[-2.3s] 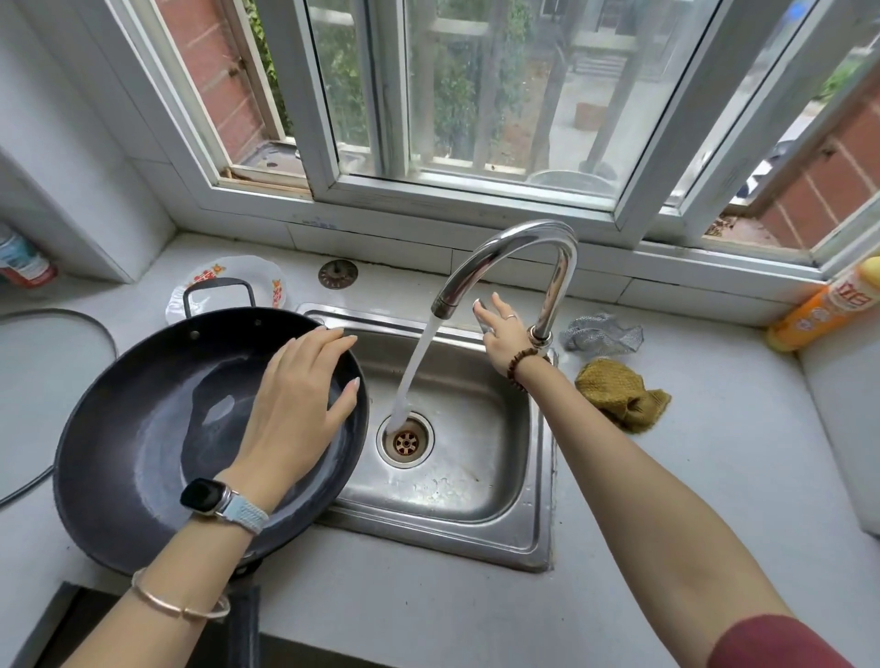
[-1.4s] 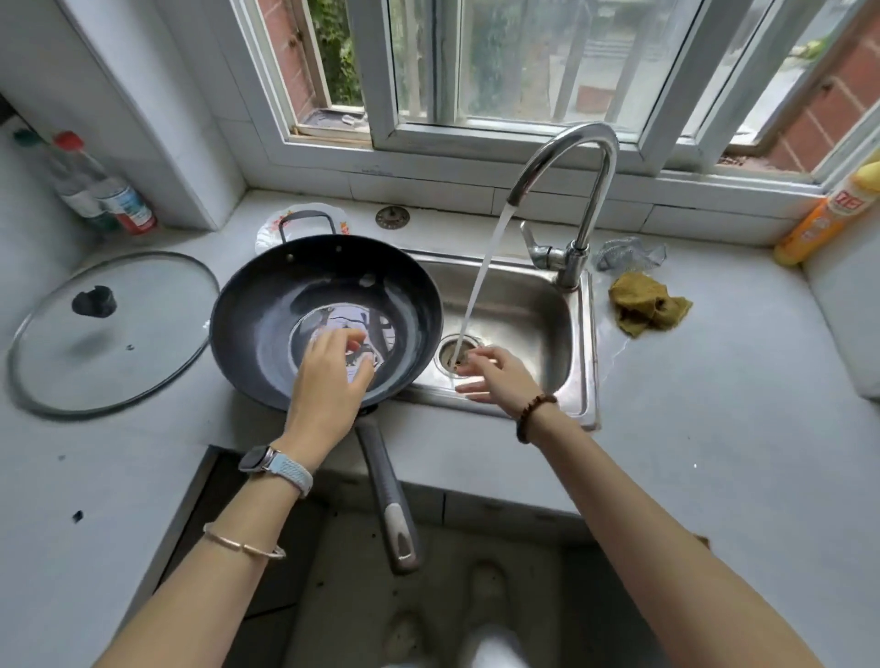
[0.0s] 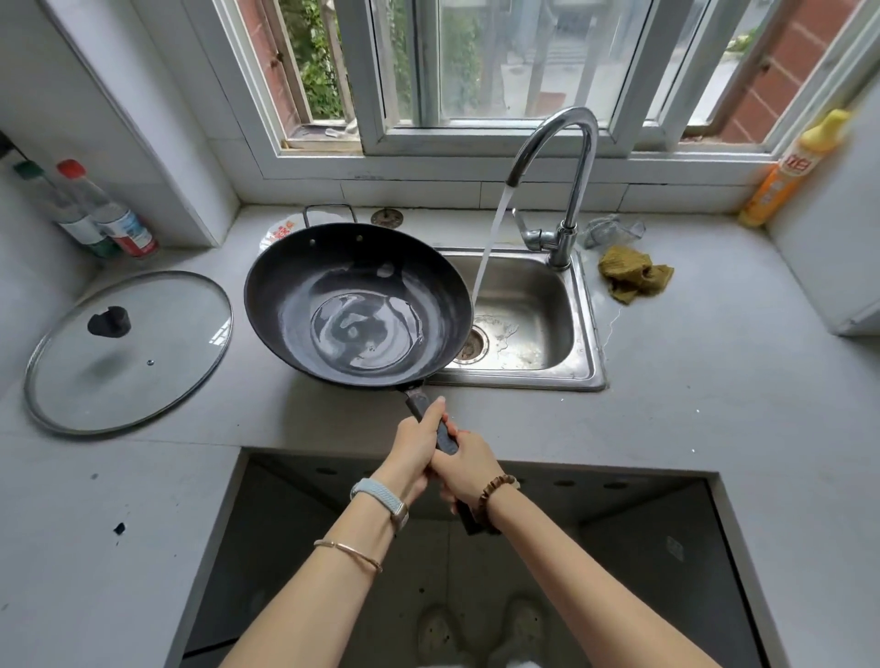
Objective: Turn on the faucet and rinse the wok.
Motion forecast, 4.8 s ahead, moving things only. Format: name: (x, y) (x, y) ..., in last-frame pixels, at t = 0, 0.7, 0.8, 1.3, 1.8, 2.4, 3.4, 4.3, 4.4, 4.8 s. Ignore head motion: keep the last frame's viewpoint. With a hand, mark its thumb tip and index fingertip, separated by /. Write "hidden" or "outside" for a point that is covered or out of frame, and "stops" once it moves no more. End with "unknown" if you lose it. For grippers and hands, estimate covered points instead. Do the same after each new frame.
black wok: (359, 306) (413, 298) (407, 293) (441, 303) (411, 297) (428, 291) (427, 293) (408, 266) (402, 262) (351, 227)
left hand: (446, 402)/(448, 425) (494, 405)/(504, 425) (487, 401)/(498, 421) (508, 404)/(518, 420) (488, 391)/(499, 407) (501, 382)/(510, 398) (503, 372)/(511, 385) (484, 365)/(495, 376) (477, 368)/(489, 379) (425, 359)/(442, 377)
right hand: (422, 445)/(429, 457) (484, 453)/(488, 459) (478, 448)/(488, 459) (495, 447)/(509, 447) (481, 437)/(493, 432) (491, 428)/(499, 424) (496, 414)/(485, 398) (475, 407)/(490, 405) (465, 406)/(482, 406) (408, 391)/(428, 393)

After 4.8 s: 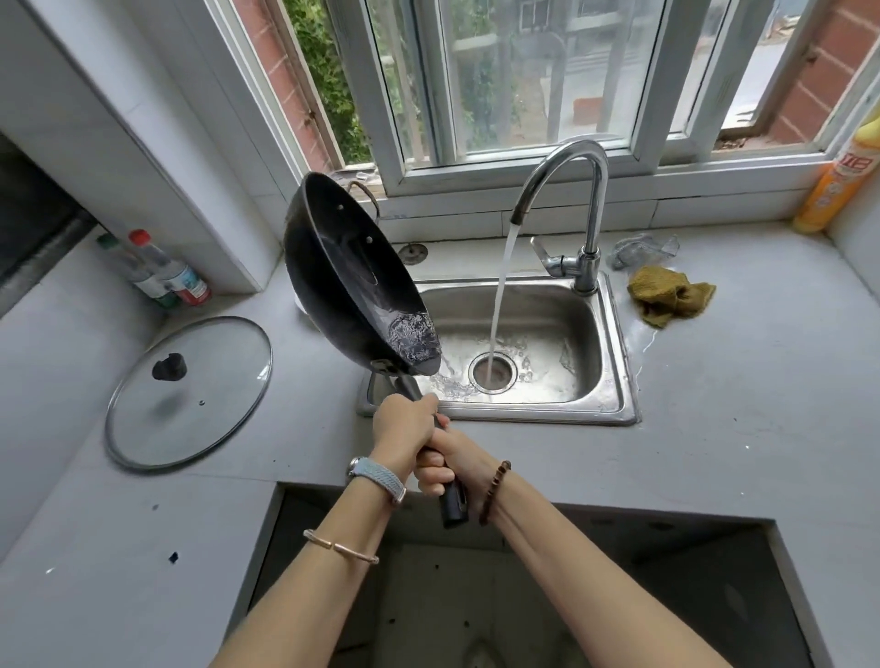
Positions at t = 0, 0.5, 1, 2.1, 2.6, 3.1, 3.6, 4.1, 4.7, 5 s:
black wok: (360, 275) (333, 240) (341, 252) (410, 230) (414, 239) (424, 249) (432, 246) (461, 263) (417, 285) (399, 293)
left hand: (430, 403)/(444, 422) (377, 382)/(385, 406) (418, 380)/(423, 398) (514, 345)/(523, 362) (512, 346)/(519, 367) (518, 356)/(531, 374) (519, 354)/(535, 373) (544, 362)/(560, 382) (503, 378)/(518, 399) (479, 394)/(492, 413)
right hand: (410, 437)/(427, 440) (349, 412)/(378, 438) (398, 436)/(410, 435) (508, 391)/(504, 386) (508, 395)/(504, 388) (512, 397)/(509, 390) (509, 399)/(506, 389) (530, 402)/(528, 395) (497, 426)/(498, 420) (470, 441)/(469, 434)

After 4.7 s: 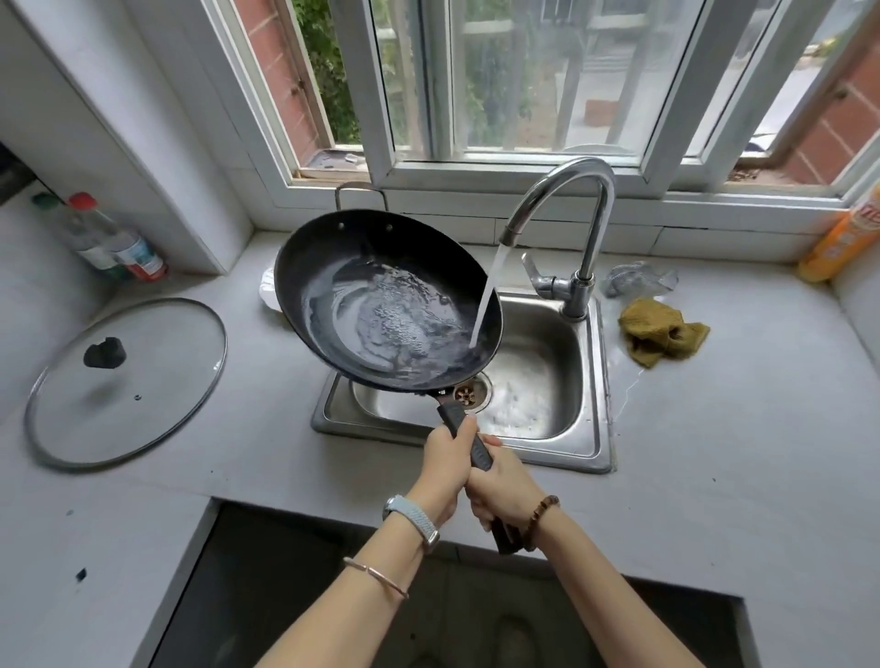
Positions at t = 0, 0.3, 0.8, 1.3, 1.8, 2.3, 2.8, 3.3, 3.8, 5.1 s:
black wok: (388, 302) (365, 309) (319, 283) (298, 290) (242, 314) (239, 335) (219, 491) outside (402, 648) (406, 505)
left hand: (474, 415)/(487, 441) (444, 432)/(457, 455) (385, 437)/(398, 461) (361, 441)/(363, 464) (330, 475)/(335, 492) (331, 498)/(339, 530) (344, 616)/(360, 658) outside outside (503, 593)/(477, 635)
right hand: (459, 473)/(462, 467) (426, 491)/(427, 481) (359, 482)/(360, 474) (321, 494)/(355, 527) (278, 538)/(311, 568) (286, 562)/(288, 569) outside outside outside outside

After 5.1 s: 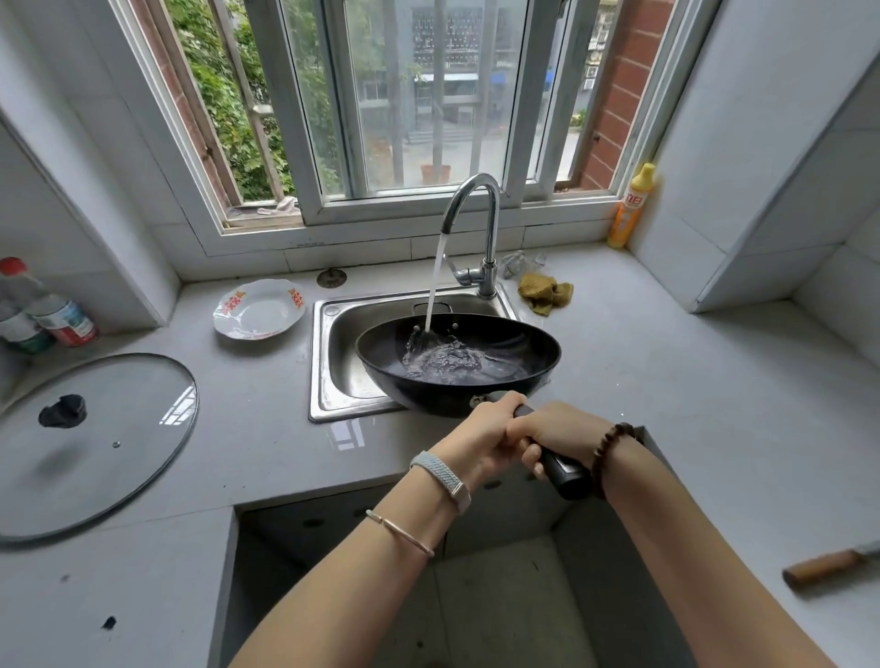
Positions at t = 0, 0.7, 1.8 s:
black wok: (458, 362) (466, 351) (502, 337)
left hand: (523, 406)/(520, 421) (533, 404)/(529, 427) (559, 398)/(560, 424)
right hand: (510, 439)/(518, 438) (522, 449)/(530, 457) (550, 440)/(552, 454)

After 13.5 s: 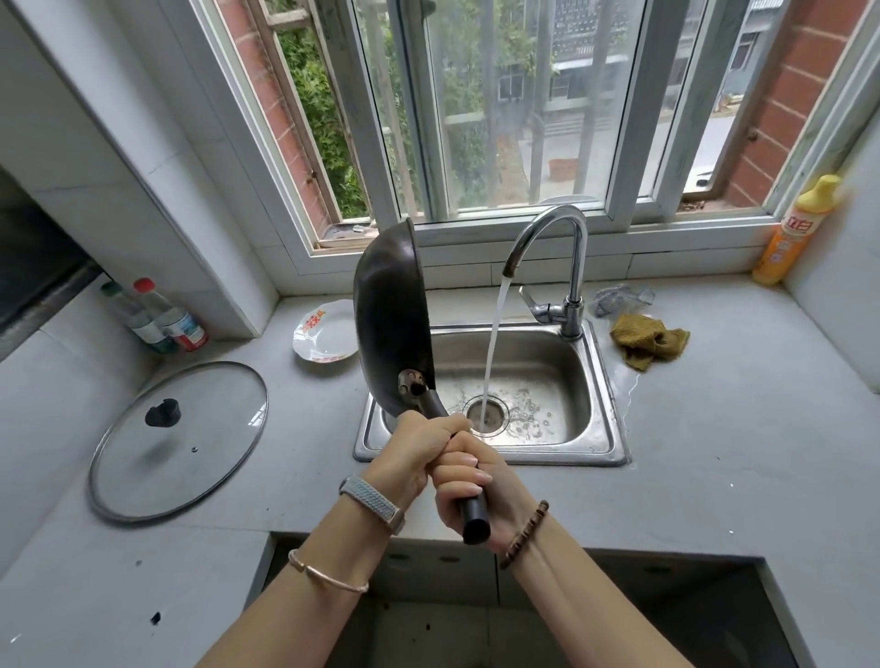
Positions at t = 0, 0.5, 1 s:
black wok: (393, 320) (379, 317) (370, 290)
left hand: (469, 423)/(458, 432) (450, 426)/(444, 432) (374, 422)/(370, 425)

